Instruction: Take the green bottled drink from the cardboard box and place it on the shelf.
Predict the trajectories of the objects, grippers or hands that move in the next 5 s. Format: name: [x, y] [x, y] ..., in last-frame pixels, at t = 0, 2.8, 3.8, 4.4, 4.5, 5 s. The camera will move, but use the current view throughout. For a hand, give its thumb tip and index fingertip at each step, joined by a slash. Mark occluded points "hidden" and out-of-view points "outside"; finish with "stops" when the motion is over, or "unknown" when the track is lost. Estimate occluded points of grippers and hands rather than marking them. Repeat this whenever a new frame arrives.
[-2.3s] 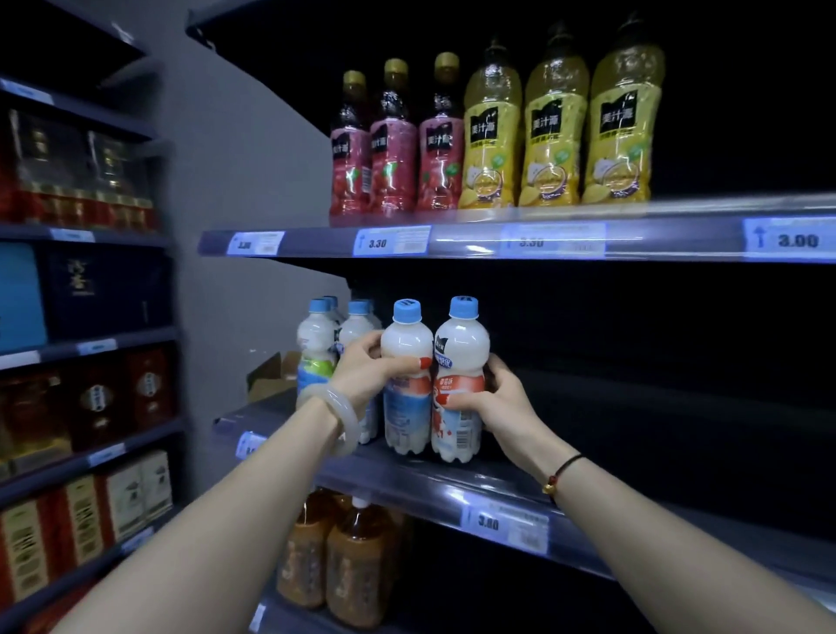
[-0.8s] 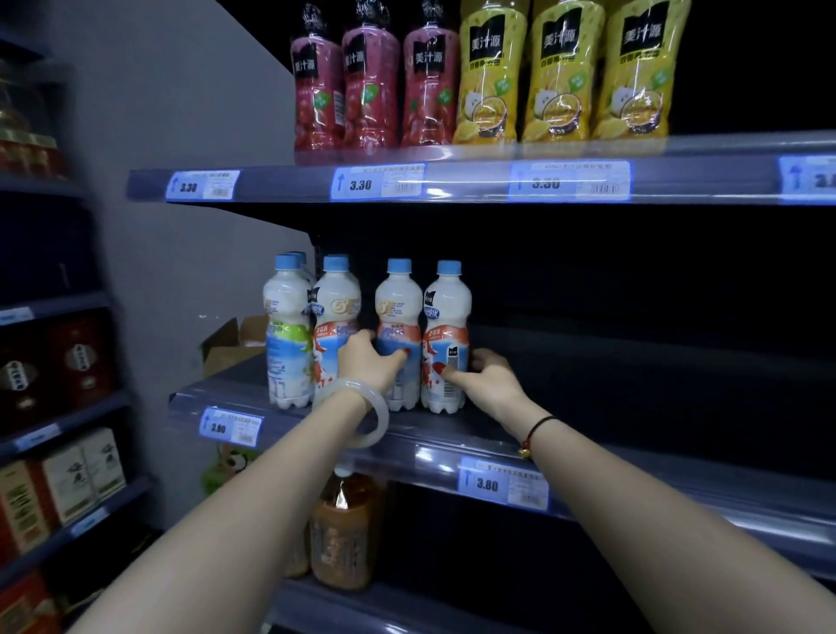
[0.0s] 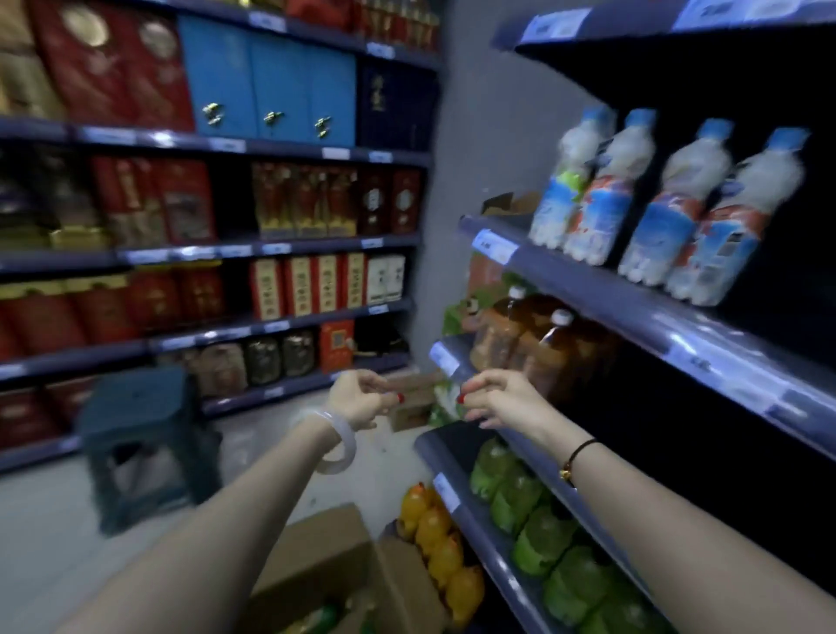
left hand: [401, 397]/[394, 393] outside outside outside outside outside
right hand: [465, 405]/[466, 394] outside outside/[308, 631] outside/[308, 631] outside/[309, 630] outside/[312, 619]

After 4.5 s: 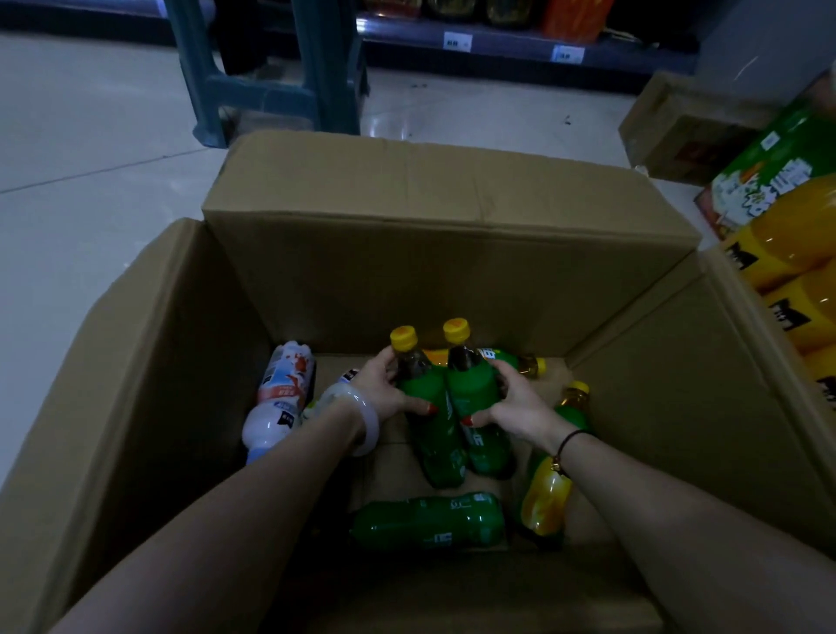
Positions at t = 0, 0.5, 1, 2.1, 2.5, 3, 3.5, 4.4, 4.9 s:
green soda bottle with yellow cap: [428, 409] [437, 396] outside hidden hidden hidden hidden hidden hidden
green soda bottle with yellow cap: [475, 400] [488, 382] [732, 154] hidden hidden hidden hidden hidden hidden
left hand: [427, 412]/[415, 360] [440, 397]/[429, 352] [572, 179]/[517, 126] unknown
right hand: [471, 423]/[477, 369] [475, 403]/[489, 353] [619, 247]/[604, 193] unknown

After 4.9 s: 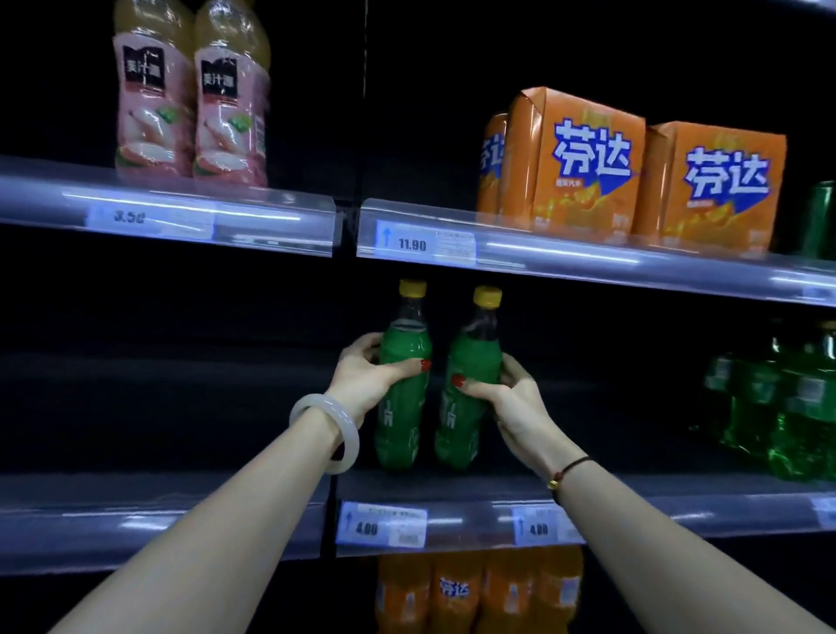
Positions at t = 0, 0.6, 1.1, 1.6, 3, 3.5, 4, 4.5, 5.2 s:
green soda bottle with yellow cap: [470, 380] [454, 374] stops
left hand: [423, 360]/[398, 339] [422, 363]/[402, 341] [406, 404]/[389, 379] [219, 484]/[209, 454] unknown
right hand: [456, 387]/[469, 359] [441, 379]/[450, 358] [442, 403]/[452, 397] [318, 459]/[320, 434] unknown

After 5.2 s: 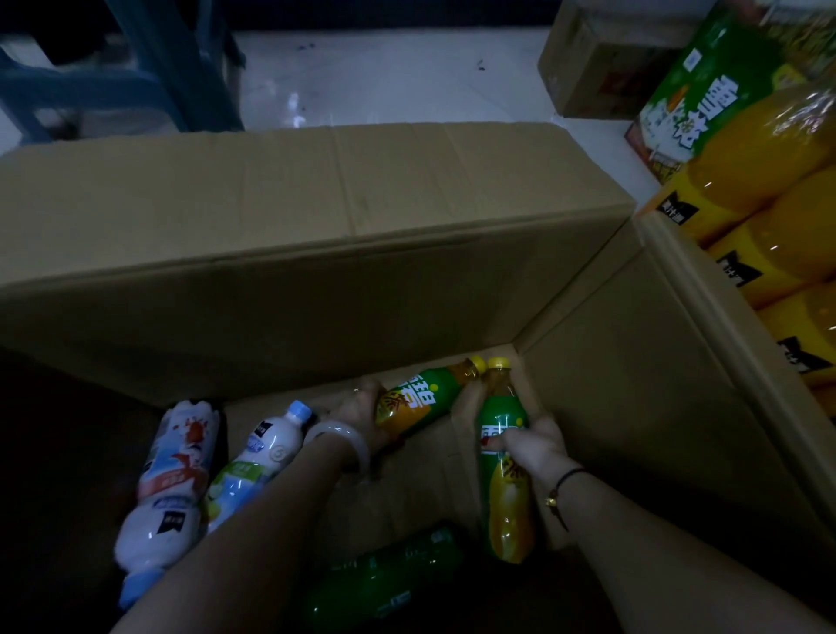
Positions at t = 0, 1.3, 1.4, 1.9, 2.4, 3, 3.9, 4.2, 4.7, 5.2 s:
green bottle with orange-patterned label: [417, 400] outside hidden hidden hidden hidden hidden hidden hidden hidden

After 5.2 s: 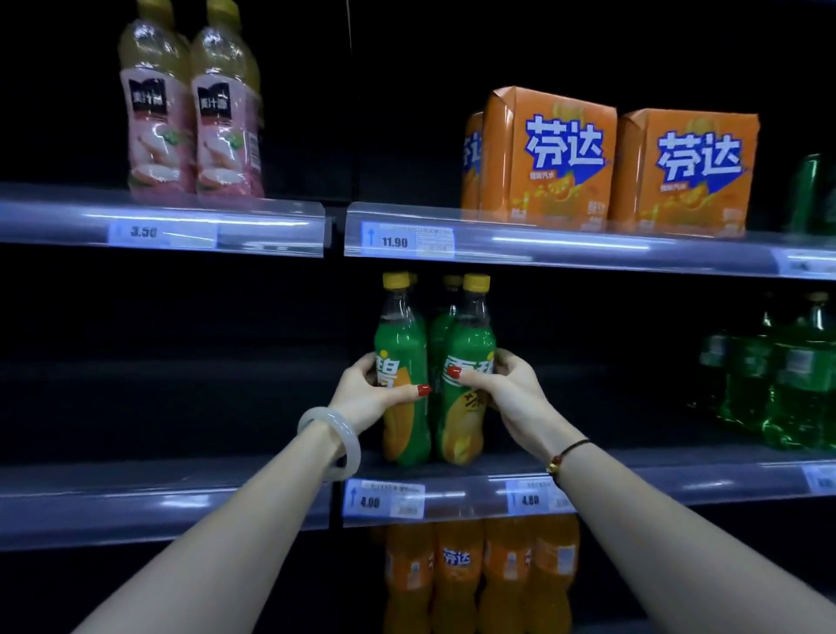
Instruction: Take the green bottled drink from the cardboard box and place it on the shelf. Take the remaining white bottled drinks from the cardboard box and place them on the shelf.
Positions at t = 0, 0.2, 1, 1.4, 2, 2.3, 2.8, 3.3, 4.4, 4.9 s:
left hand: [423, 391]/[400, 360] [431, 385]/[409, 359] [430, 385]/[398, 371] [371, 456]/[357, 441] outside unknown
right hand: [452, 377]/[465, 355] [445, 371]/[458, 358] [451, 381]/[460, 368] [465, 432]/[485, 435] outside unknown

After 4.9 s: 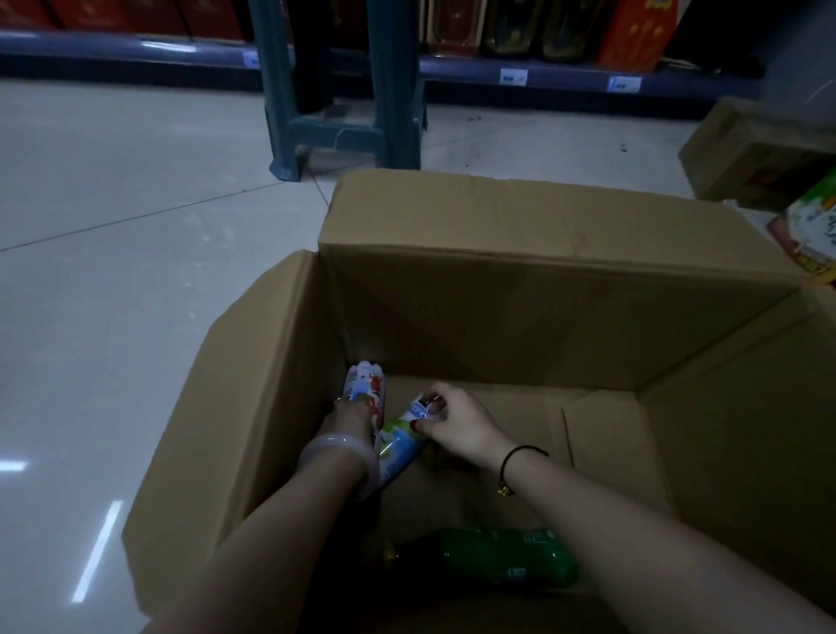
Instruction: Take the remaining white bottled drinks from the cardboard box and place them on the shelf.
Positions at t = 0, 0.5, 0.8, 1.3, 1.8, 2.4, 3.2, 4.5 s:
white bottle with red and blue label: [361, 397] [360, 401] [368, 401] [364, 402] [381, 411] [378, 419] [411, 413] [447, 369]
white bottle with green and blue label: [404, 438] [408, 443] [414, 464] [436, 484] [439, 482] [441, 478] [468, 425] [498, 377]
left hand: [380, 446]/[356, 393] [389, 459]/[366, 405] [380, 459]/[365, 390] [392, 423]/[355, 399] [403, 454]/[371, 416] [394, 467]/[367, 448] [424, 398]/[406, 377] [464, 393]/[444, 356]
right hand: [414, 421]/[419, 399] [423, 428]/[430, 408] [423, 428]/[434, 407] [442, 436]/[459, 423] [444, 448]/[488, 430] [445, 450]/[462, 448] [459, 423]/[478, 395] [482, 392]/[512, 351]

